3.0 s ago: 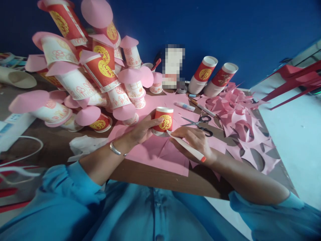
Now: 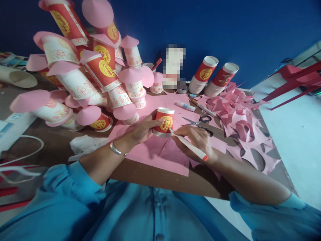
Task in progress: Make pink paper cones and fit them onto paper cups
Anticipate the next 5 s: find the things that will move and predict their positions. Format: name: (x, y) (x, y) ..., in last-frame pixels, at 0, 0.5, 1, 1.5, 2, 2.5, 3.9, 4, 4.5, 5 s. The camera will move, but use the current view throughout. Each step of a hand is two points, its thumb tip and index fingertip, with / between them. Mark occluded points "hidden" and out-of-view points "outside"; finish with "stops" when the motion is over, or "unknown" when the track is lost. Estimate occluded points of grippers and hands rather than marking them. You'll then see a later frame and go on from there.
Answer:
left hand: (166, 120)/(167, 115) (166, 119)/(166, 114) (165, 118)/(167, 115) (165, 118)/(166, 115) (165, 117)/(166, 113) (161, 112)/(166, 104) (165, 117)/(167, 114) (165, 118)/(166, 115) stops

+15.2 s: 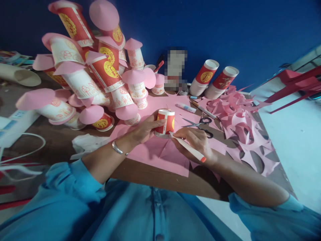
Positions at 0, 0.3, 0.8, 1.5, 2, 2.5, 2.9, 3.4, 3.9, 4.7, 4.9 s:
white marker with red end: (189, 149) (188, 148) (191, 113) (177, 87) (213, 124) (192, 147) (191, 149) (188, 148) stops
right hand: (173, 138)/(174, 139) (173, 138)/(172, 139) (184, 108)/(176, 104) (176, 87)/(173, 85) (194, 116)/(189, 112) (175, 139)/(176, 137) (175, 139)/(174, 140) (173, 138)/(172, 138) stops

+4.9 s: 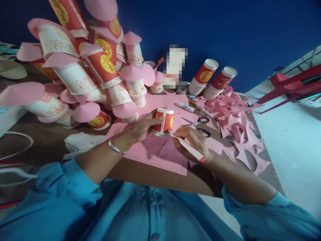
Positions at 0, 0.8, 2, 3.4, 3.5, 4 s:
white marker with red end: (188, 147) (188, 148) (184, 156) (186, 150) stops
right hand: (174, 136)/(174, 138) (174, 136)/(175, 139) (168, 145)/(168, 143) (171, 139)/(170, 141) (171, 140)/(171, 143) (172, 138)/(171, 140)

